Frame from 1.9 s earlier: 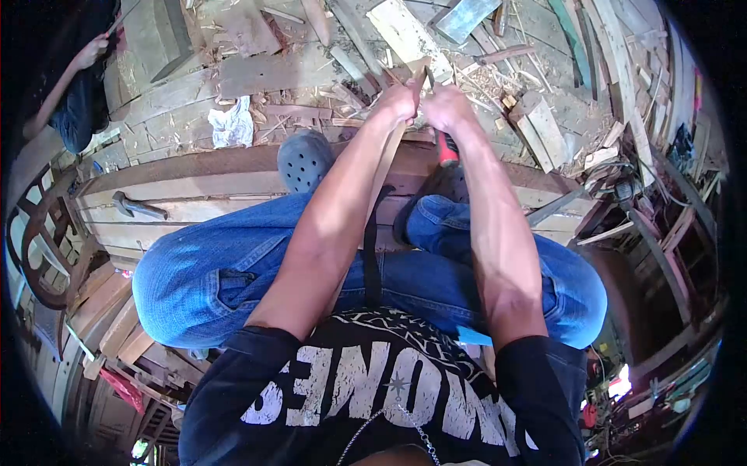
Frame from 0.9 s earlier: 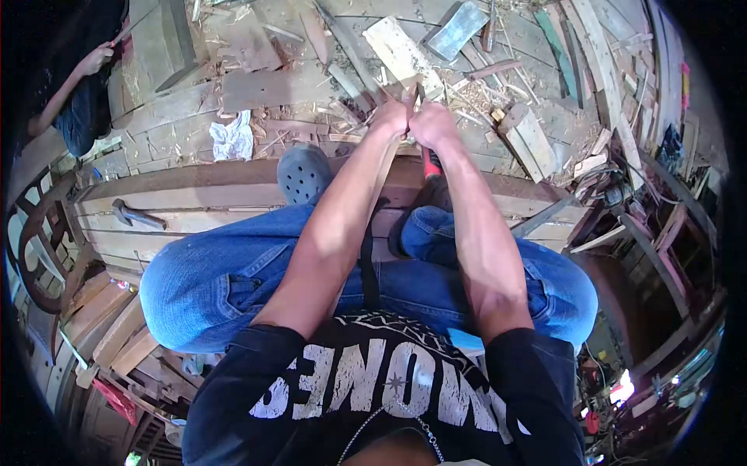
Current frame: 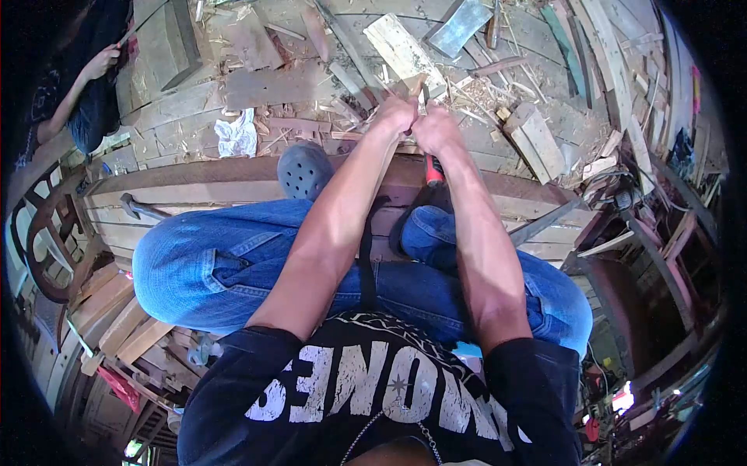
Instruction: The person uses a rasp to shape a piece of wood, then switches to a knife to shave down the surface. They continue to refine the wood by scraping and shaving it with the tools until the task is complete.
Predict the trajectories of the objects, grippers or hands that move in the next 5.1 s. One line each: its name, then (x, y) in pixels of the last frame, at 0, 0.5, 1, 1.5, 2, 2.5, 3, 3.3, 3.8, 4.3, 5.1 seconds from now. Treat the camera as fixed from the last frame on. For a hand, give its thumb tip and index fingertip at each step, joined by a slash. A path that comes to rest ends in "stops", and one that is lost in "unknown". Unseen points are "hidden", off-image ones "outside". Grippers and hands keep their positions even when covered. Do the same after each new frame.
long thin wooden strip: (384, 171) (384, 171) (385, 171) (384, 169) (388, 166) (391, 162) (392, 165) (386, 174) (378, 168) (400, 156) (383, 167)
knife with red and black handle: (431, 144) (439, 139) (430, 128) (438, 144) (431, 126) (439, 138) (436, 134) (436, 133) (457, 116) (508, 111) (441, 152)
left hand: (417, 101)/(412, 120) (419, 98)/(416, 119) (420, 105)/(415, 100) (413, 100)/(411, 128) (426, 109)/(417, 118) (419, 102)/(410, 113) (421, 109)/(410, 104) (420, 107)/(416, 122) (416, 101)/(400, 117) (416, 98)/(411, 106) unknown
right hand: (422, 114)/(431, 111) (434, 120)/(434, 104) (414, 102)/(427, 104) (430, 119)/(432, 103) (419, 101)/(429, 100) (428, 116)/(433, 101) (423, 105)/(433, 98) (421, 103)/(436, 99) (450, 90)/(459, 99) (480, 83)/(477, 91) (432, 109)/(426, 118)

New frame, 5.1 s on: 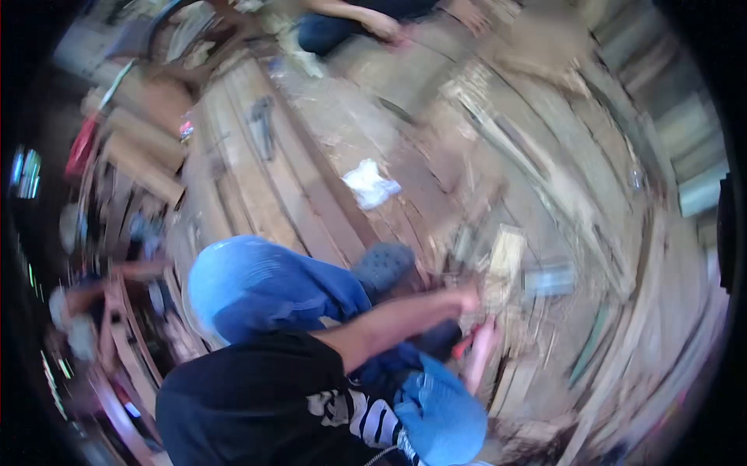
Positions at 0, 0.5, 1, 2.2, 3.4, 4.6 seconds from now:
knife with red and black handle: (469, 339) (478, 338) (476, 326) (484, 314) stops
right hand: (491, 313)/(482, 314) (476, 332)/(472, 332) (479, 322)/(464, 330) (486, 307)/(469, 317) (487, 312)/(468, 321) (487, 301)/(471, 312)

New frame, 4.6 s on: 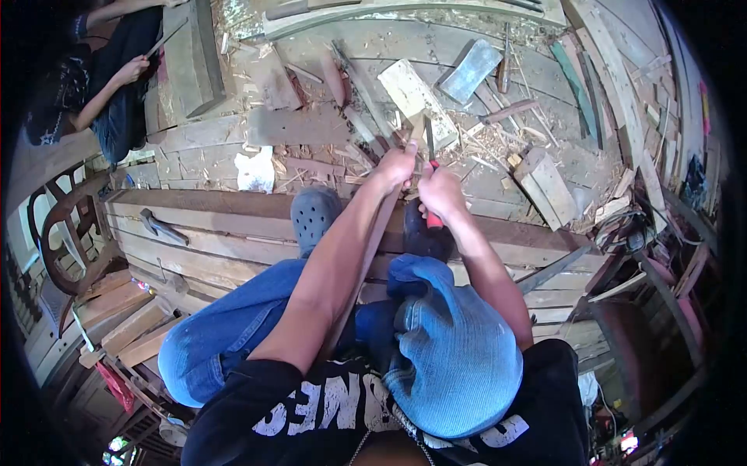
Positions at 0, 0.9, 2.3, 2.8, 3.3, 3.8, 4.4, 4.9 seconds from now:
knife with red and black handle: (432, 171) (443, 170) (436, 176) (434, 176) (437, 176) (432, 172) (435, 174) (435, 155)
right hand: (423, 153)/(423, 176) (435, 166)/(438, 186) (431, 169)/(430, 194) (425, 176)/(427, 190) (429, 170)/(430, 194) (428, 168)/(430, 187) (431, 171)/(433, 191) (427, 153)/(427, 176)

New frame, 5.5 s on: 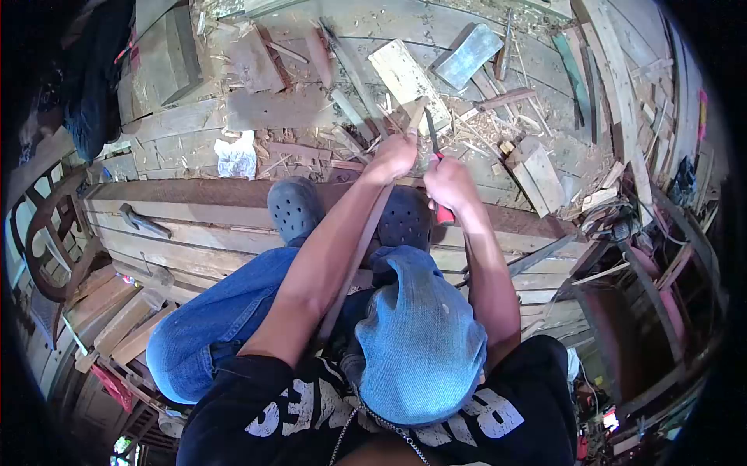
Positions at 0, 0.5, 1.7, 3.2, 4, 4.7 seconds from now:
knife with red and black handle: (439, 163) (429, 167) (423, 166) (422, 163) (428, 164) (425, 157)
right hand: (432, 157)/(432, 183) (423, 162)/(419, 183) (415, 161)/(413, 183) (417, 156)/(416, 182) (421, 156)/(423, 185) (408, 141)/(411, 178)

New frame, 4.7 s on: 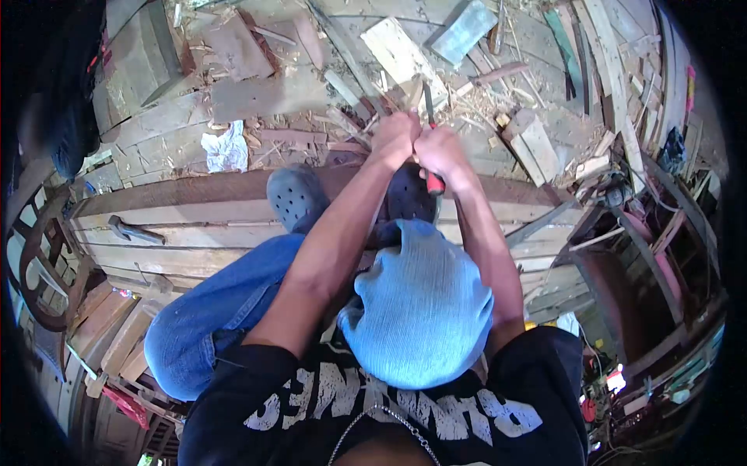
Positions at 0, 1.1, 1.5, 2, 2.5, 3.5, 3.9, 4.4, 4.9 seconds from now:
long thin wooden strip: (384, 196) (420, 109) (385, 207) (417, 114) (417, 115) (418, 114) (421, 109) (378, 196) (377, 198)
knife with red and black handle: (432, 134) (447, 128) (451, 157) (450, 151) (453, 152) (436, 146) (442, 143) (450, 157) (441, 152)
left hand: (414, 113)/(405, 129) (422, 124)/(406, 137) (418, 122)/(405, 136) (422, 124)/(409, 139) (422, 123)/(410, 137) (426, 127)/(414, 140) (423, 123)/(409, 133) (413, 114)/(416, 139) (419, 109)/(416, 135)
right hand: (414, 119)/(419, 156) (435, 123)/(440, 136) (449, 151)/(448, 174) (447, 145)/(448, 168) (447, 149)/(447, 168) (423, 129)/(423, 159) (432, 132)/(431, 157) (448, 151)/(444, 176) (440, 148)/(436, 172)

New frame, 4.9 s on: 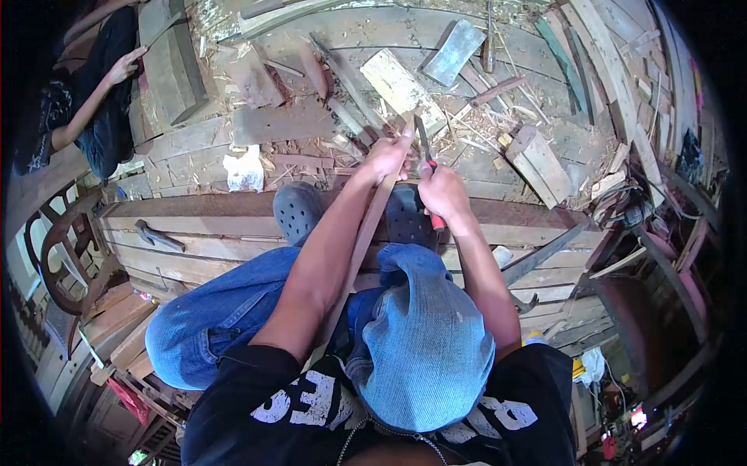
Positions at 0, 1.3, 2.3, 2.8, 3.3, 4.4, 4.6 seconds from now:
long thin wooden strip: (372, 217) (383, 219) (388, 225) (415, 139) stops
left hand: (409, 130)/(410, 156) (421, 137)/(411, 162) (415, 141)/(408, 160) (415, 139)/(406, 155) (421, 146)/(407, 156) (420, 149)/(410, 159) (424, 144)/(413, 153)
right hand: (427, 165)/(427, 189) (425, 146)/(431, 166) (416, 173)/(421, 183) (430, 162)/(433, 174) (431, 173)/(431, 195) (419, 167)/(423, 184) (421, 171)/(427, 186)

